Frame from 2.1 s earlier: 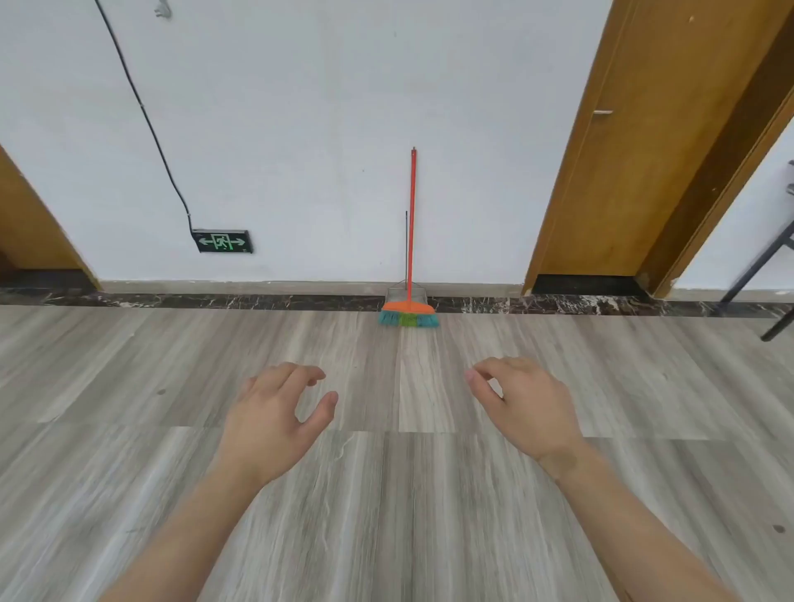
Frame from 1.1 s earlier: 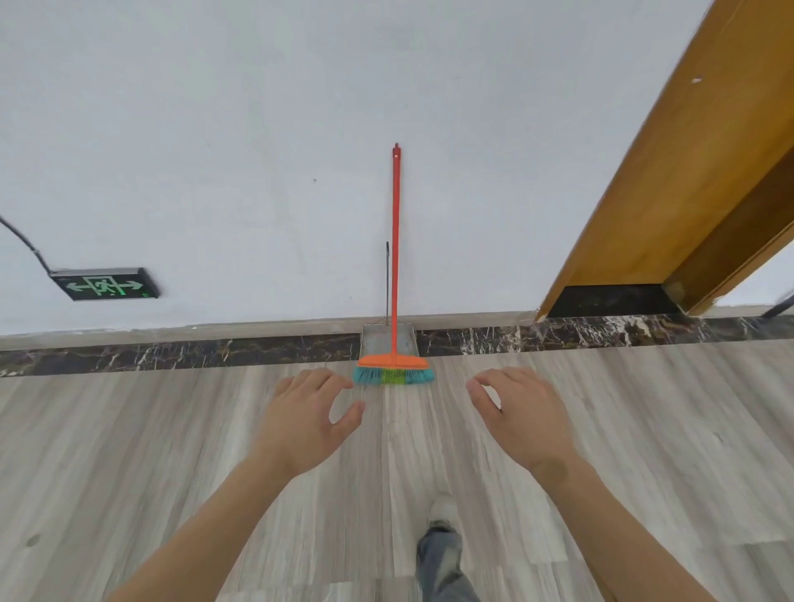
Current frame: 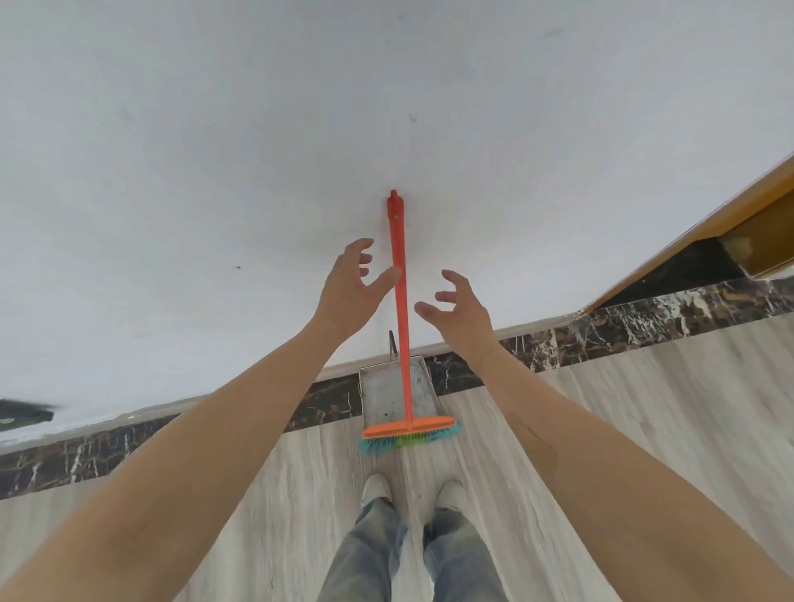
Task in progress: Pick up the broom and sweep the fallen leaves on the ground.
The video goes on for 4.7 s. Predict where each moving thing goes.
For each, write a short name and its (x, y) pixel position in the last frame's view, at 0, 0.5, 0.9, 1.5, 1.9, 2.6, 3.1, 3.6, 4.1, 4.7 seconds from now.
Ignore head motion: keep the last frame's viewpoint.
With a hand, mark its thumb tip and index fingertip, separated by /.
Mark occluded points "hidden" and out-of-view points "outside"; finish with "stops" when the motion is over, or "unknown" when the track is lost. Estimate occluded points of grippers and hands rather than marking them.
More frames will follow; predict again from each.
orange broom with blue-green bristles: (404, 348) (406, 350) (457, 369) outside outside outside outside outside hidden hidden
left hand: (398, 264)/(376, 242) (414, 252)/(408, 249) (516, 271)/(507, 272) outside unknown
right hand: (414, 301)/(439, 272) (399, 288)/(398, 290) (473, 321)/(471, 330) outside outside outside outside unknown

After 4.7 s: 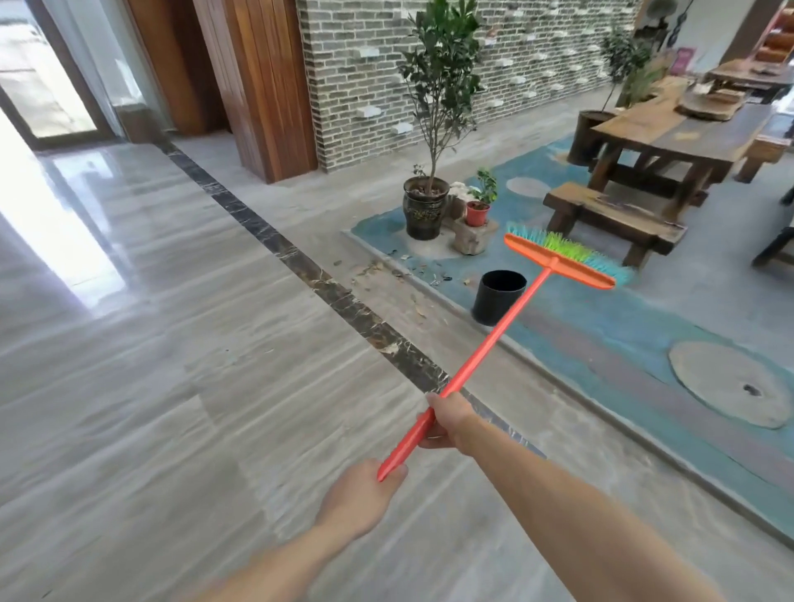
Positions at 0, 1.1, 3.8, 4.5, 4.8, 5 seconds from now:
orange broom with blue-green bristles: (480, 354) (401, 180) (384, 203) (362, 222) (373, 209) (398, 203)
left hand: (403, 463)/(382, 493) (368, 208)/(359, 216) (369, 204)/(375, 205) (328, 232)/(333, 235) unknown
right hand: (429, 397)/(426, 408) (383, 204)/(381, 205) (378, 213)/(380, 213) (344, 218)/(348, 222) (352, 210)/(358, 216) (385, 211)/(388, 210)

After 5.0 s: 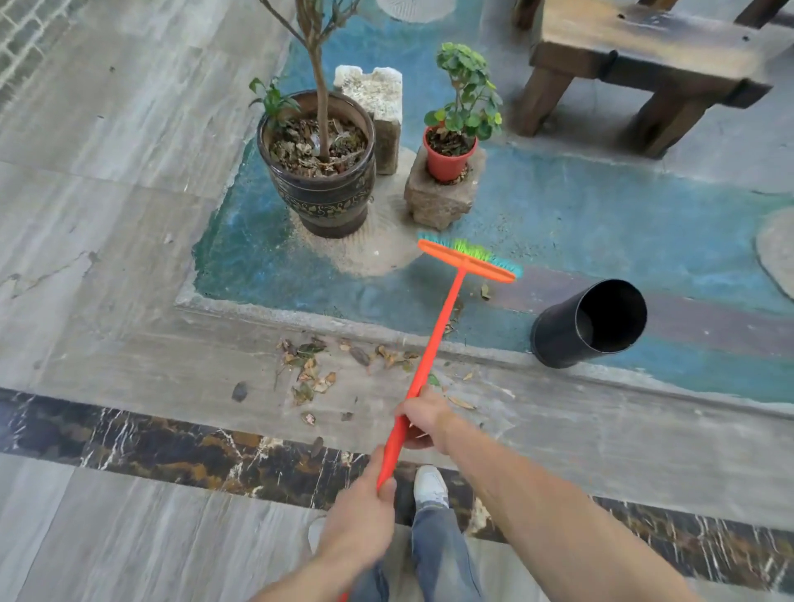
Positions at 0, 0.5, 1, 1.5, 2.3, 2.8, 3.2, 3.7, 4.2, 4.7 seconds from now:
orange broom with blue-green bristles: (424, 369) (463, 364) (353, 495) (434, 401) (331, 512) (460, 495) (358, 462) (187, 509) (140, 506) (199, 511)
pile of dry fallen leaves: (341, 364) (341, 364) (341, 364) (341, 364) (341, 364) (341, 364) (341, 364) (296, 379) (279, 402) (285, 408)
left hand: (384, 476)/(382, 437) (438, 425)/(436, 397) outside/(291, 580) (403, 465)/(403, 433) outside/(239, 598) (376, 535)/(395, 504) (263, 513)/(286, 474) outside/(82, 578) outside outside
right hand: (400, 413)/(407, 404) (445, 385)/(451, 382) (315, 546)/(328, 530) (417, 416)/(423, 413) (296, 546)/(321, 521) (427, 501)/(426, 503) (335, 475)/(331, 478) (164, 539)/(176, 533) (138, 545)/(160, 523) (204, 538)/(216, 523)

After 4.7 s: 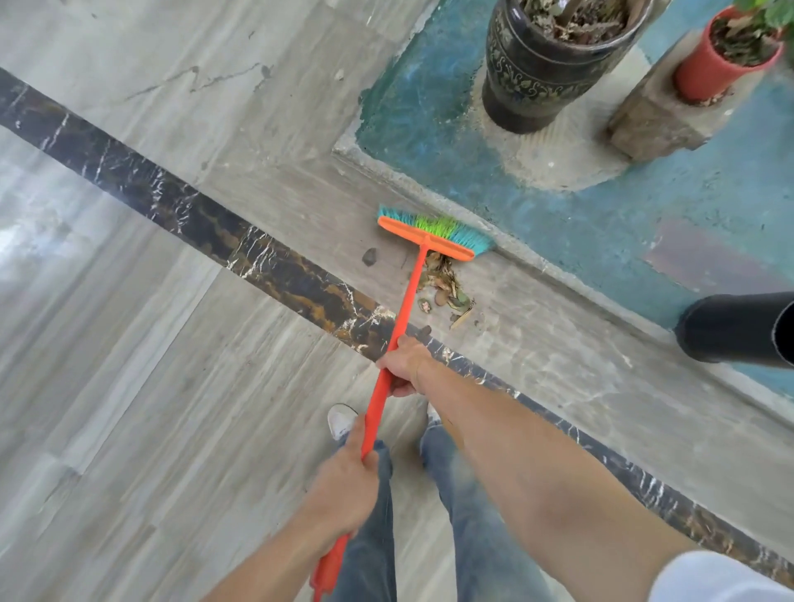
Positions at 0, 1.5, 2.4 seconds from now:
orange broom with blue-green bristles: (396, 343) (395, 391) (510, 556)
pile of dry fallen leaves: (443, 285) (438, 350) (473, 437)
left hand: (368, 448)/(363, 407) (442, 484)/(443, 449) outside
right hand: (385, 367)/(392, 359) (397, 406)/(396, 396) (500, 560)/(504, 558)

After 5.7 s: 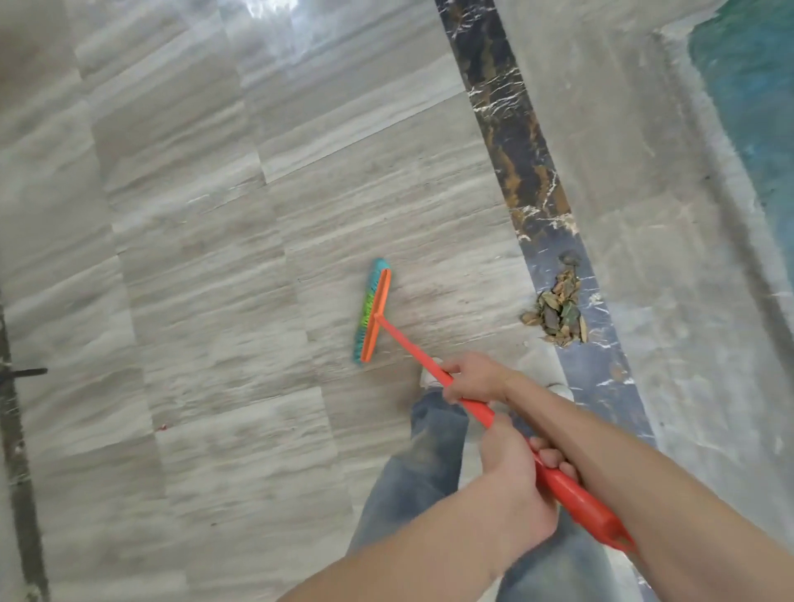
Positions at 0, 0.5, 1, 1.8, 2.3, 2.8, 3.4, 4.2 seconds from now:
orange broom with blue-green bristles: (440, 375) (642, 374) (646, 303) (674, 382) (568, 408) (563, 406) outside (628, 416)
pile of dry fallen leaves: (558, 310) (558, 310) (558, 310) (558, 310) (576, 328) (596, 336) (698, 382) (698, 382)
right hand: (450, 399)/(445, 392) (659, 408)/(645, 390) (615, 316)/(620, 315) (645, 407)/(640, 402) (533, 436)/(539, 444) (525, 417)/(534, 426) (786, 374)/outside (575, 390)/(581, 393)

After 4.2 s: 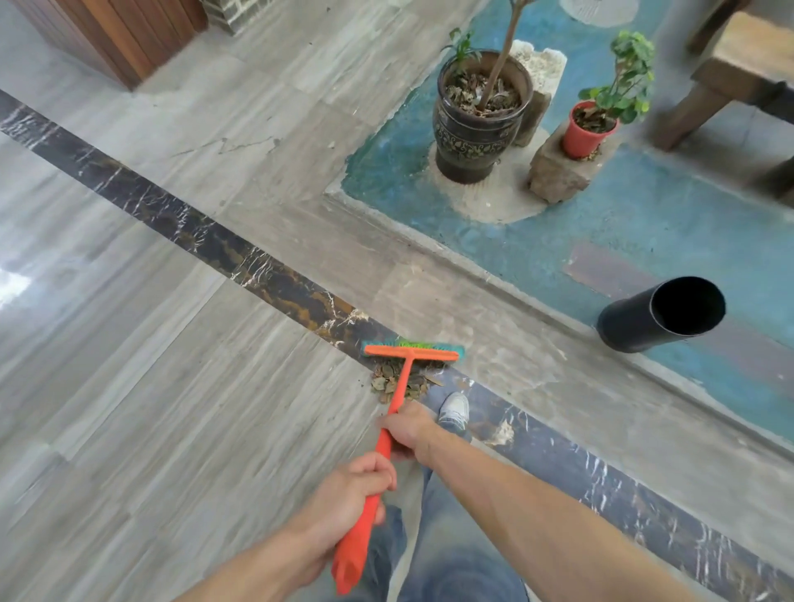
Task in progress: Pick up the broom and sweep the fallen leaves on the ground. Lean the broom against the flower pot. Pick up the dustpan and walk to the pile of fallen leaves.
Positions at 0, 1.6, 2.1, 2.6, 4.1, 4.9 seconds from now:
orange broom with blue-green bristles: (392, 416) (536, 14) (536, 3) outside hidden hidden
left hand: (385, 483)/(392, 491) outside unknown
right hand: (379, 424)/(385, 422) (531, 15)/(527, 27) unknown

